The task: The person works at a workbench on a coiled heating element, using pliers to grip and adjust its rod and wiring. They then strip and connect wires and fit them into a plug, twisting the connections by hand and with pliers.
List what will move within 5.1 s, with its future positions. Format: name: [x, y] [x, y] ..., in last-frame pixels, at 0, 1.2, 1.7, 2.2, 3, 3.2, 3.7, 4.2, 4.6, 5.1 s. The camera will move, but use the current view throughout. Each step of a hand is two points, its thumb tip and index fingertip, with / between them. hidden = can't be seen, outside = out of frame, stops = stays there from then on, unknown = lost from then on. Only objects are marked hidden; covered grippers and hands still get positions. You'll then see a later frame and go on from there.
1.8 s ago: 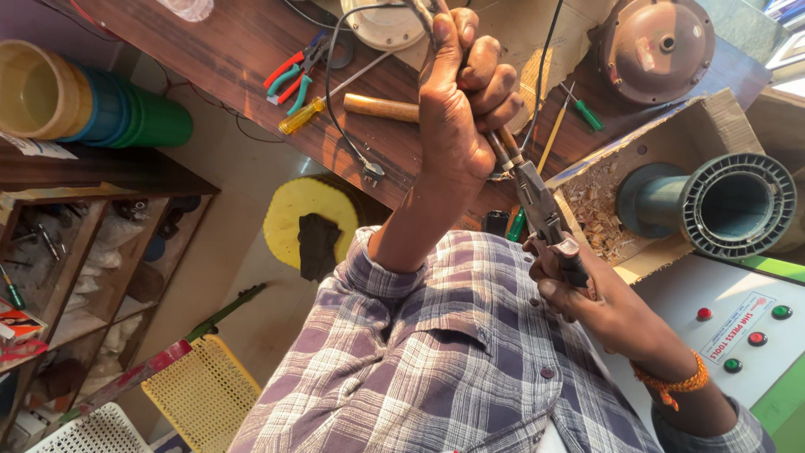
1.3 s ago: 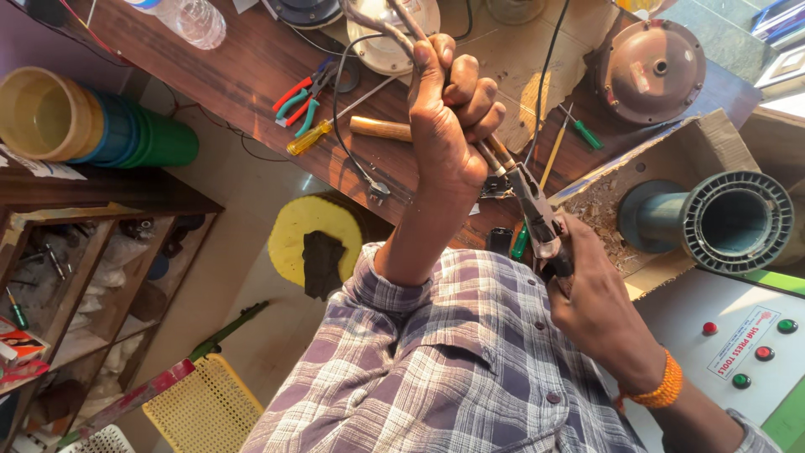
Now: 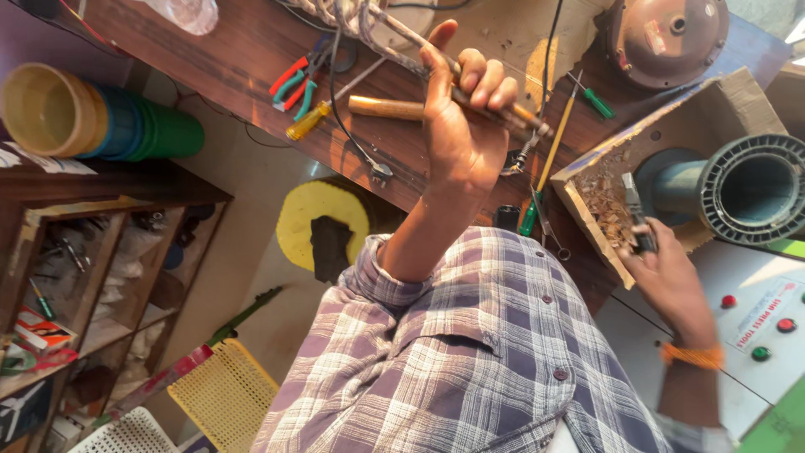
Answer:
coiled metal heating element: [392, 35] [433, 83] [428, 85] [448, 93] [468, 154] [478, 172] [426, 171] [432, 159] [462, 186] [469, 204]
pliers with orange-brown handles: [639, 226] hidden hidden [618, 218] stops
small green-handled screwdriver: [592, 97] [592, 97] [592, 97] [592, 97] [592, 97] [592, 97] [590, 95] [567, 111] [577, 145] [576, 168]
left hand: [419, 47]/[449, 17] [479, 103]/[489, 73] [483, 113]/[495, 85] [450, 98]/[478, 87] [464, 180]/[466, 199] [493, 190]/[490, 136] [426, 118]/[427, 98] [426, 100]/[452, 103] [504, 132]/[532, 95] [512, 152]/[544, 115]
right hand: [623, 255]/[645, 224] [589, 181]/[605, 166] [592, 173]/[603, 169] [610, 199]/[594, 207] [522, 151]/[530, 140] [508, 161]/[513, 152] [596, 100]/[604, 99] [573, 127]/[557, 105] [565, 141]/[571, 122] [563, 167]/[573, 144]

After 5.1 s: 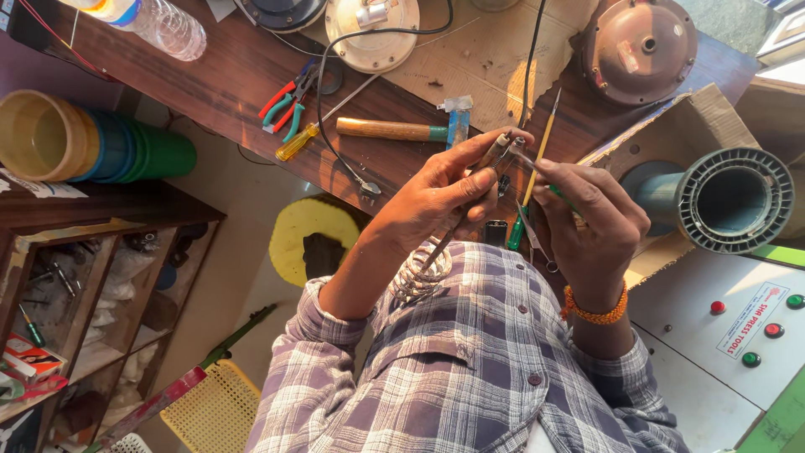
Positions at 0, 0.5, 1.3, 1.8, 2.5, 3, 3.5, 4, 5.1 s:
coiled metal heating element: [453, 224] [458, 222] [453, 218] [453, 210] [453, 193] [461, 191] [452, 201] [454, 202] [463, 205]
small green-handled screwdriver: [553, 187] [560, 188] [557, 188] [590, 214] [566, 197] [566, 185] [561, 181] [533, 171] [535, 160]
left hand: [491, 173]/[521, 136] [496, 181]/[513, 153] [512, 196]/[528, 154] [513, 192]/[522, 153] [482, 179]/[501, 149] [482, 178]/[499, 139] [462, 163]/[490, 149] [457, 156]/[492, 144] [471, 163]/[509, 155]
right hand: [542, 185]/[549, 164] [549, 186]/[558, 167] [547, 182]/[552, 165] [558, 180]/[575, 175] [529, 160]/[528, 157] [545, 147]/[534, 150] [564, 167]/[541, 157] [508, 155]/[500, 134] [544, 158]/[534, 141]

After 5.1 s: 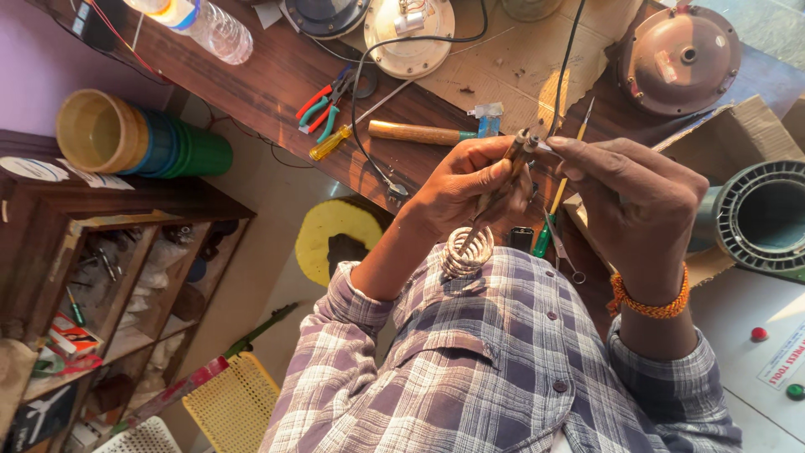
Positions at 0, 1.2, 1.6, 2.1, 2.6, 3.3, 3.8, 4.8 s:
coiled metal heating element: [491, 204] [488, 197] [487, 197] [497, 202] [492, 199] [467, 203] [478, 199] [462, 175]
small green-handled screwdriver: [566, 161] [560, 112] [581, 132] [567, 121] [560, 111] [542, 125] [628, 119] [552, 169]
left hand: [501, 163]/[540, 157] [511, 133]/[537, 112] [501, 124]/[530, 114] [516, 140]/[552, 135] [520, 142]/[546, 112] [499, 166]/[527, 132] [495, 140]/[524, 121] [499, 150]/[498, 138]
right hand: [576, 159]/[567, 140] [562, 115]/[552, 84] [561, 115]/[544, 91] [579, 119]/[574, 102] [567, 120]/[567, 93] [562, 134]/[547, 114] [628, 102]/[604, 91] [522, 148]/[523, 136]

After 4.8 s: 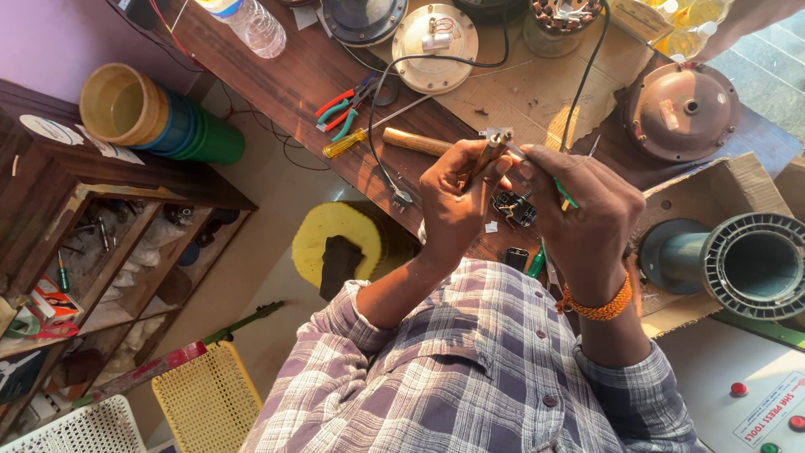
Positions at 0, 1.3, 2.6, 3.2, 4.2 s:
coiled metal heating element: [468, 182] [483, 173] [503, 189] [443, 172] [458, 212]
small green-handled screwdriver: [553, 184] [534, 192] [594, 151] [562, 131] [555, 170]
left hand: [506, 162]/[506, 152] [504, 155]/[504, 144] [531, 172]/[537, 158] [481, 179]/[483, 181] [499, 200]/[494, 214]
right hand: [528, 160]/[530, 149] [518, 151]/[519, 125] [556, 134]/[548, 138] [508, 138]/[505, 150] [518, 161]/[513, 171]

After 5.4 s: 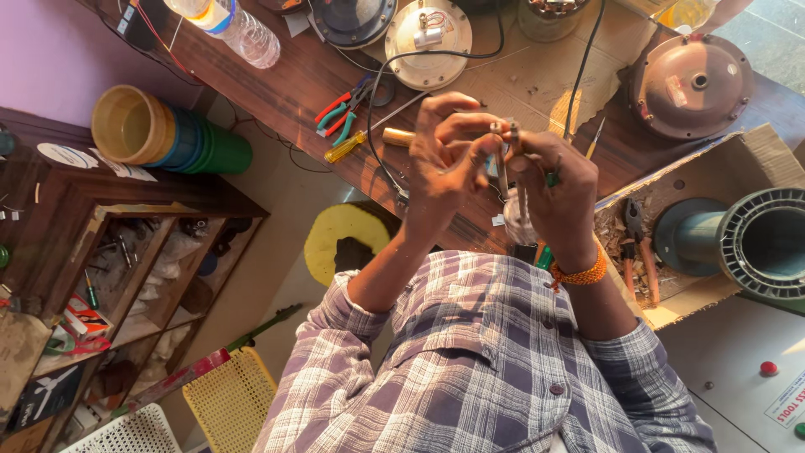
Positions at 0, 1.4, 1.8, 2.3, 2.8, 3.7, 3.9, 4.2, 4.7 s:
coiled metal heating element: [512, 186] [538, 194] [558, 176] [552, 191] [549, 191] [597, 184] [581, 203] [573, 205] [564, 215]
small green-handled screwdriver: [555, 170] [601, 158] [634, 143] [609, 154] [607, 156] [679, 148] [648, 167] [640, 167] [614, 171]
left hand: [491, 140]/[473, 111] [527, 87]/[531, 72] [589, 89]/[591, 82] [572, 104]/[608, 68] [574, 137]/[575, 125] [471, 2]/[464, 7] [493, 33]/[489, 43] [539, 76]/[533, 72] [564, 136]/[575, 112]
right hand: [513, 152]/[514, 136] [574, 142]/[547, 158] [601, 131]/[577, 144] [580, 139]/[562, 151] [577, 157]/[554, 164] [653, 120]/[626, 130] [604, 137]/[590, 151] [601, 147]/[580, 159] [567, 159]/[552, 166]

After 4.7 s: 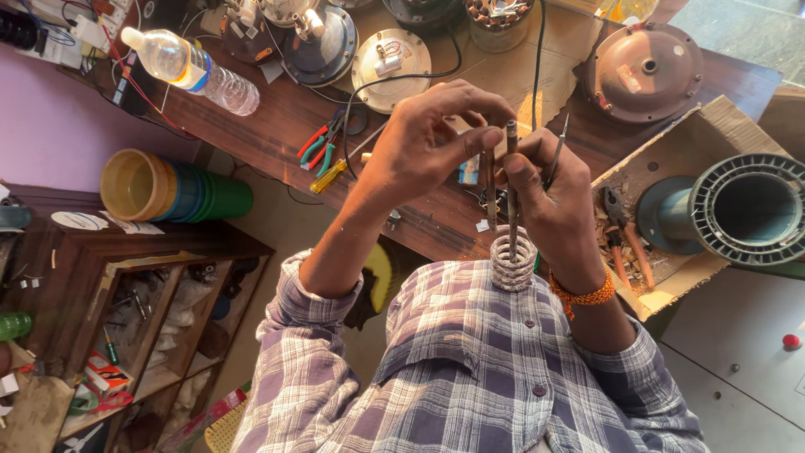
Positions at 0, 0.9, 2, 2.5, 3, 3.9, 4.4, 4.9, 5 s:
coiled metal heating element: [506, 208] [512, 190] [411, 177] [401, 174] [399, 171] [412, 168] stops
small green-handled screwdriver: [555, 161] [570, 158] [637, 259] [627, 237] stops
black power cord: [537, 78] [537, 78] [537, 78] [537, 78] [441, 88] [498, 109] [531, 124] stops
left hand: [502, 135]/[508, 112] [476, 159]/[481, 89] [416, 186]/[416, 176] [420, 177]/[417, 168] [422, 162]/[416, 156] [535, 201]/[547, 206] [529, 194]/[541, 185] [519, 194]/[533, 184] [520, 197]/[533, 188]
right hand: [511, 156]/[505, 165] [533, 145]/[524, 155] [620, 248]/[631, 233] [528, 227]/[525, 210] [550, 197]/[552, 194] [539, 217]/[540, 215] [552, 209]/[551, 204] [552, 212]/[546, 208] [557, 211]/[548, 209]

